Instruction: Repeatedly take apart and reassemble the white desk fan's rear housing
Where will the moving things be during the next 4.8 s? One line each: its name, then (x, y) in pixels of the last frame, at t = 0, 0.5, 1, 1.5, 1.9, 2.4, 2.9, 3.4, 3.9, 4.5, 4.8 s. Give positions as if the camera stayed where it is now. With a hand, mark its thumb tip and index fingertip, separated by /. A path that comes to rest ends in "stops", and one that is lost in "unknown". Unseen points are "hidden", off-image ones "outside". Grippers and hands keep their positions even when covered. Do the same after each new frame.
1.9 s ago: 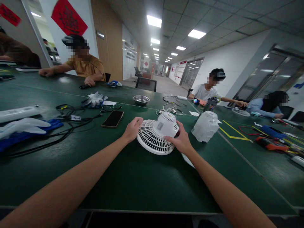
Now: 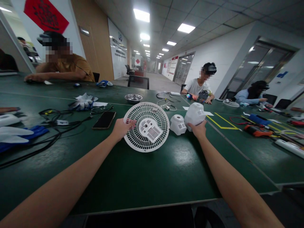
white round fan grille with motor: (146, 127) (147, 128) (146, 127) (147, 127) (146, 127) (146, 128) (147, 127) (147, 127) (147, 127) (147, 132) (144, 139)
white vented motor cover: hidden hidden hidden hidden hidden (207, 105) (170, 119) (167, 120) stops
stack of white motor covers: (195, 117) (196, 106) (191, 111) (200, 116) (199, 116) (197, 119) stops
left hand: (136, 121)/(134, 122) (136, 121)/(135, 122) (136, 121)/(135, 121) (137, 121)/(135, 121) (137, 121)/(135, 121) (136, 121)/(135, 122) (136, 120)/(135, 122) (136, 121)/(135, 122) (137, 120)/(135, 121) (129, 114)/(136, 123) (135, 122)/(138, 125)
right hand: (189, 123)/(201, 119) (188, 116)/(200, 114) (186, 117)/(198, 115) (196, 119)/(207, 116) (200, 115)/(212, 112) (198, 114)/(215, 109) (171, 126)/(178, 118) (170, 124)/(173, 121) (160, 127)/(154, 132) (163, 130)/(166, 126) (158, 139)/(160, 127)

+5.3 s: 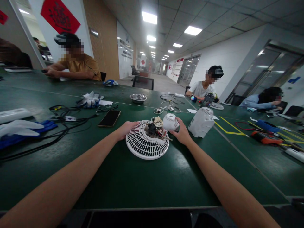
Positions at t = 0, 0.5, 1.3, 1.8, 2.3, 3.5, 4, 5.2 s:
white round fan grille with motor: (148, 139) (148, 139) (148, 140) (148, 139) (149, 142) (147, 148) stops
white vented motor cover: (171, 123) (170, 121) (166, 119) (163, 118) (157, 127) (157, 130) stops
left hand: (140, 123)/(142, 126) (140, 123)/(142, 126) (141, 123)/(141, 126) (141, 123)/(141, 127) (148, 123)/(151, 116) (152, 138)/(153, 125) (153, 137)/(151, 127) (154, 140)/(151, 128)
right hand: (171, 131)/(176, 118) (179, 122)/(175, 123) (175, 124)/(176, 120) (169, 128)/(174, 119) (163, 137)/(167, 121) (163, 138)/(165, 119) (162, 137)/(164, 120) (161, 141)/(164, 121)

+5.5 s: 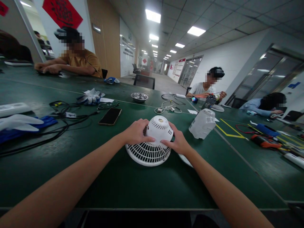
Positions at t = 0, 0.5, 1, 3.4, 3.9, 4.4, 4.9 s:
white round fan grille with motor: (148, 148) (153, 145) (153, 145) (161, 129) (153, 126) stops
white vented motor cover: (160, 130) (160, 131) (158, 131) (181, 121) (183, 126) stops
stack of white motor covers: (202, 124) (202, 124) (202, 124) (202, 124) (202, 124) (203, 122) (209, 115)
left hand: (155, 140)/(152, 127) (155, 139)/(156, 117) (154, 146)/(158, 115) (149, 124)/(148, 125) (145, 123)/(143, 123) stops
right hand: (162, 141)/(166, 120) (161, 142)/(168, 119) (163, 147)/(164, 122) (179, 124)/(186, 116) (185, 125)/(188, 118) (197, 124)/(212, 121) (198, 121)/(214, 121)

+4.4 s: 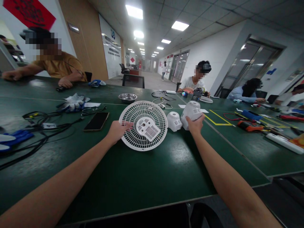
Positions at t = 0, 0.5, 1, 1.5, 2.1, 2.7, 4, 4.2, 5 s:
stack of white motor covers: (191, 115) (196, 107) (180, 111) (191, 112) (192, 112) (192, 112) (189, 112) (189, 112) (186, 115)
right hand: (187, 117)/(200, 113) (187, 114)/(201, 112) (174, 118)/(185, 114) (186, 117)/(198, 114) (192, 112)/(203, 109) (193, 112)/(205, 109) (190, 113)/(202, 107) (189, 113)/(202, 107) (177, 115)/(188, 106)

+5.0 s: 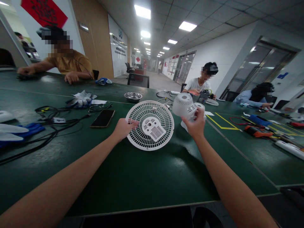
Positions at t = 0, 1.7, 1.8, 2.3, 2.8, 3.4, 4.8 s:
white round fan grille with motor: (150, 125) (149, 133) (148, 135) (147, 137) (148, 138) (147, 138) (144, 145)
white vented motor cover: (184, 106) (170, 117) (170, 117) (169, 121) (170, 120) (163, 116) (155, 127)
right hand: (183, 117)/(195, 108) (164, 128)/(168, 120) (161, 132)/(166, 121) (167, 127)/(171, 115) (170, 127)/(176, 119) (171, 120)/(170, 117) (160, 138)/(163, 119)

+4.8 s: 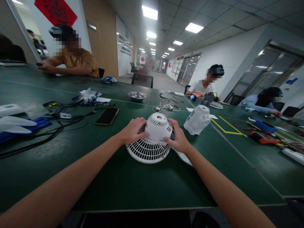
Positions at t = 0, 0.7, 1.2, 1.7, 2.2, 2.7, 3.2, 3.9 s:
left hand: (150, 133)/(150, 127) (152, 137)/(150, 127) (153, 138)/(150, 128) (153, 136)/(151, 127) (153, 138)/(150, 128) (152, 138)/(151, 127) (154, 144)/(154, 114) (155, 147)/(158, 117)
right hand: (164, 138)/(166, 120) (162, 138)/(166, 120) (162, 138)/(165, 120) (162, 137)/(165, 119) (162, 138)/(165, 120) (161, 139)/(165, 120) (162, 144)/(164, 120) (164, 147)/(162, 122)

